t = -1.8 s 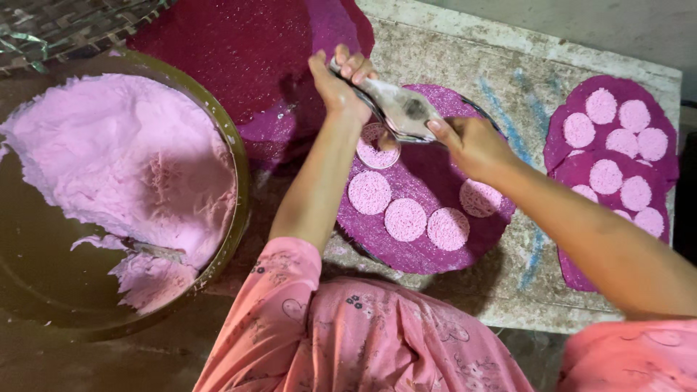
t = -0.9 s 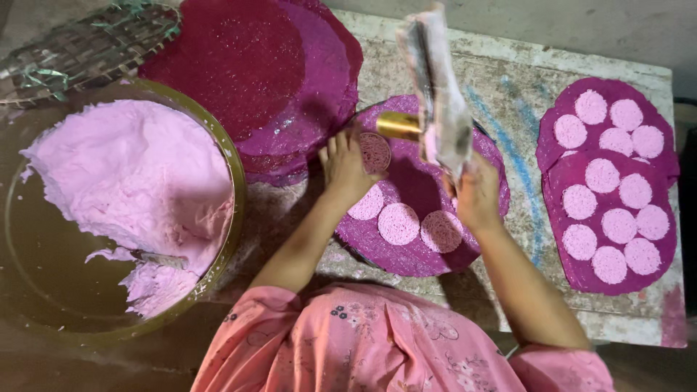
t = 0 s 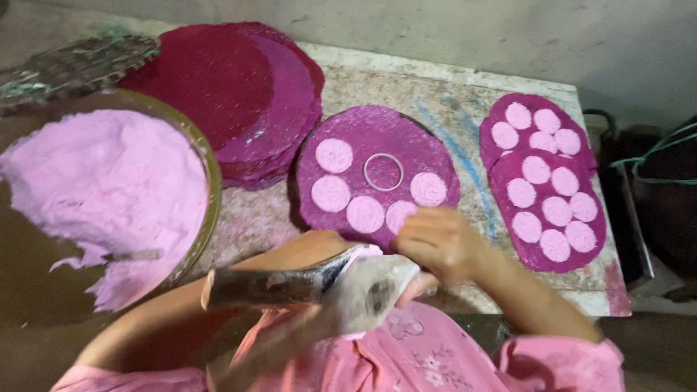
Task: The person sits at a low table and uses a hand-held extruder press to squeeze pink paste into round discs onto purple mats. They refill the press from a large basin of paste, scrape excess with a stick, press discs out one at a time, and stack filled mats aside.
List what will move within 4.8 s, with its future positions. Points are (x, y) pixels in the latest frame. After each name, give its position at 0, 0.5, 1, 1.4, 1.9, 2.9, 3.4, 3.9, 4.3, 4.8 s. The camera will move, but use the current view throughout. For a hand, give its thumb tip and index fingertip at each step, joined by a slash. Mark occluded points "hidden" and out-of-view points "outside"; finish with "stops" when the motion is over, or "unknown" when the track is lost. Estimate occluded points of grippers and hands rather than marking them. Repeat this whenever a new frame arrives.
wooden press body with brass barrel: (332, 278) (191, 323) (27, 268) outside outside (66, 267) (63, 255) (65, 248) (64, 238) (44, 235)
wooden press handle with white plunger: (372, 292) (264, 366) (43, 174) outside outside (86, 208) (79, 193) (74, 183) (80, 163) (57, 162)
flat scraping stick: (133, 256) (133, 256) (133, 256) (84, 248) (148, 250) hidden hidden (50, 246) (30, 232) (78, 225)
left hand: (357, 291)/(373, 275) (177, 289)/(192, 291) (67, 276)/(69, 266) outside outside (103, 257)/(76, 225) (92, 256)/(51, 213) (72, 244)/(32, 197) (91, 237)/(65, 198) (73, 244)/(16, 189)
right hand: (397, 305)/(404, 248) (306, 344)/(312, 308) (99, 197)/(62, 157) (118, 234)/(129, 228) (199, 240)/(162, 236) (101, 253)/(98, 244) (63, 259)/(52, 247) (77, 257)/(62, 237) (62, 228)/(38, 220) (116, 226)/(102, 215)

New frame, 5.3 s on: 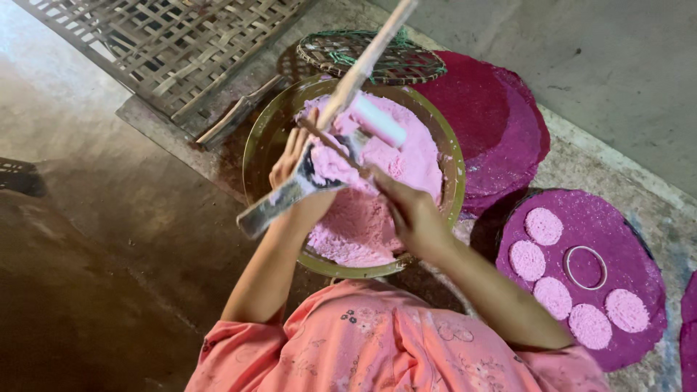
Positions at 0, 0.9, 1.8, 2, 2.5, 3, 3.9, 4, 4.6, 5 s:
wooden press body with brass barrel: (321, 169) (251, 131) (484, 298) (543, 305) outside (601, 290) (590, 250) (592, 256) (593, 237) (608, 245)
wooden press handle with white plunger: (351, 103) (280, 78) (562, 356) (624, 342) outside (663, 312) (626, 250) (630, 256) (627, 246) (643, 250)
flat scraping stick: (335, 148) (334, 218) (346, 225) stops
left hand: (331, 153)/(317, 127) (282, 141)/(278, 124) (502, 338)/(516, 319) (558, 329)/(568, 313) (556, 271)/(572, 258) (608, 223)/(622, 224) (559, 166)/(573, 172) (565, 176)/(576, 181) (584, 161)/(593, 167) (589, 169)/(601, 175)
right hand: (380, 201)/(370, 165) (375, 227)/(353, 198) (550, 360)/(579, 335) outside/(644, 306) outside/(683, 353) (691, 375)/(605, 343) (652, 283)/(615, 316) (659, 287)/(619, 322) (645, 276)/(606, 279) (655, 281)/(636, 314)

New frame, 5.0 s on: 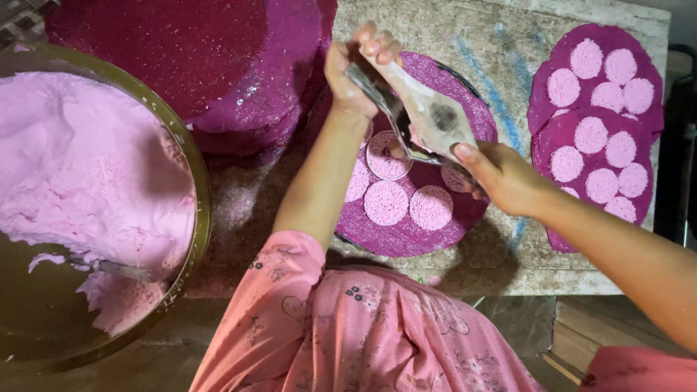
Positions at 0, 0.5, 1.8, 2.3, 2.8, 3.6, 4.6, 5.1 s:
wooden press body with brass barrel: (405, 128) (387, 122) (559, 197) (562, 197) (457, 135) (443, 116) (453, 105) (502, 106)
wooden press handle with white plunger: (439, 117) (431, 122) (592, 215) (600, 215) (489, 114) (466, 99) (482, 95) (531, 101)
small ring mold: (389, 156) (389, 156) (404, 146) (436, 139) stops
left hand: (347, 37)/(362, 41) (338, 23)/(371, 23) (404, 175)/(391, 111) (445, 146)/(436, 93) (378, 27)/(416, 54) (377, 9)/(401, 40) (398, 25)/(436, 34) (410, 139)/(431, 121)
right hand: (458, 148)/(463, 181) (450, 159)/(430, 158) (570, 262)/(544, 204) (579, 266)/(538, 224) (517, 135)/(510, 182) (487, 121)/(488, 126) (511, 119)/(502, 131) (545, 138)/(516, 153)

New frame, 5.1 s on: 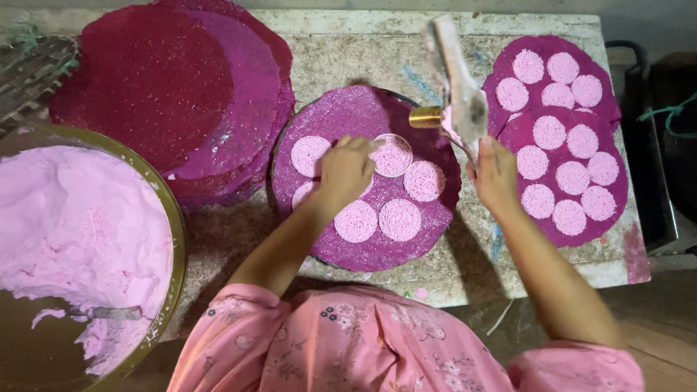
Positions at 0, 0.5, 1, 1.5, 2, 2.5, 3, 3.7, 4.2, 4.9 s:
wooden press body with brass barrel: (444, 118) (495, 156) (500, 172) (314, 342) outside outside outside outside outside outside
wooden press handle with white plunger: (468, 109) (522, 154) (531, 161) (359, 348) outside (109, 373) outside outside outside outside
small ring mold: (390, 156) (391, 155) (364, 119) (341, 122) stops
flat scraping stick: (109, 313) (109, 313) (109, 313) (109, 313) (109, 313) (109, 313) (109, 313) (88, 262) outside (42, 251)
left hand: (369, 159)/(385, 140) (389, 183)/(384, 119) (377, 152)/(352, 73) (335, 342)/(351, 304) outside/(191, 391) (6, 384)/(26, 351) (16, 365)/(13, 346) outside outside outside
right hand: (486, 139)/(469, 158) (527, 196)/(485, 198) (522, 212)/(481, 207) (396, 349)/(390, 289) outside (145, 355)/(135, 324) (108, 290)/(96, 262) (140, 250)/(153, 249) (47, 236)/outside (85, 269)/(66, 242)

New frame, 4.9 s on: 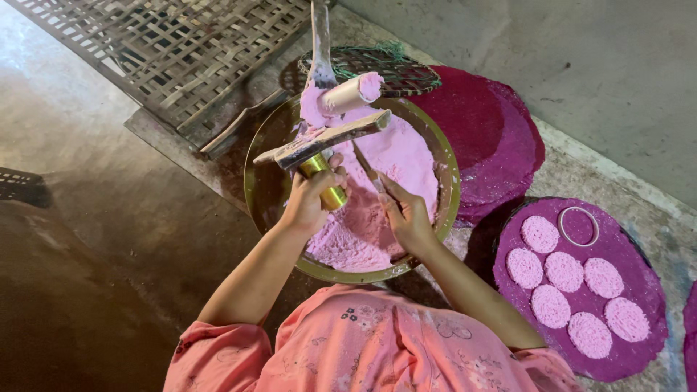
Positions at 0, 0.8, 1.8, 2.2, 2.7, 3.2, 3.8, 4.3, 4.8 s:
wooden press body with brass barrel: (310, 152) (293, 198) (319, 184) (327, 194) (321, 192) (298, 187) (291, 190) (258, 194) (284, 202)
wooden press handle with white plunger: (329, 96) (337, 156) (347, 130) (351, 133) (350, 131) (331, 131) (341, 140) (270, 136) (282, 148)
flat scraping stick: (368, 169) (410, 165) (377, 171) (395, 151) (384, 164) (380, 185) (382, 182) (395, 213) (385, 242)
left hand: (338, 178)/(334, 156) (309, 230)/(313, 193) (334, 218)/(339, 202) (344, 220)/(340, 183) (337, 225)/(339, 203) (315, 222)/(323, 202) (307, 215)/(320, 194) (291, 190)/(282, 181) (302, 193)/(287, 184)
right hand: (380, 197)/(378, 173) (465, 187)/(444, 176) (432, 212)/(409, 179) (439, 197)/(430, 169) (436, 202)/(421, 176) (436, 211)/(415, 189) (426, 210)/(406, 183) (434, 223)/(413, 210) (431, 258)/(395, 244)

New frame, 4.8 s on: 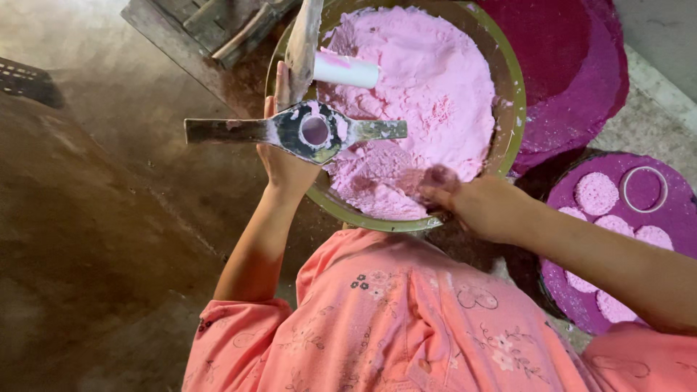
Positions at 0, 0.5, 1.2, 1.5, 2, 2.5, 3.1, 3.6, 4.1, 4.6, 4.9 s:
wooden press body with brass barrel: (313, 132) (328, 138) (335, 128) (334, 109) (311, 77) (344, 71) (327, 85) (320, 105) (252, 61) (389, 154) (389, 161)
wooden press handle with white plunger: (314, 63) (335, 64) (366, 49) (353, 43) outside outside outside (338, 39) outside (535, 107) (562, 152)
flat scraping stick: (419, 187) (470, 189) (410, 131) (416, 136) (399, 115) (424, 101) (412, 125) (418, 120) (419, 118) hidden hidden
left hand: (334, 123)/(316, 110) (343, 131)/(315, 84) (364, 128)/(340, 61) (365, 111)/(314, 37) (342, 78)/(272, 5) (351, 68)/outside (346, 73)/(280, 2) (350, 110)/(304, 25) (285, 54)/(276, 45) (411, 187)/(423, 157) (410, 188)/(409, 144)
right hand: (469, 211)/(430, 190) (486, 205)/(455, 179) (494, 167)/(476, 147) (502, 173)/(451, 145) (459, 171)/(442, 128) (437, 146)/(427, 117) (447, 134)/(429, 125) (508, 148)/(483, 126) (483, 157)/(477, 131) (641, 70)/(546, 15) (615, 139)/(612, 31)

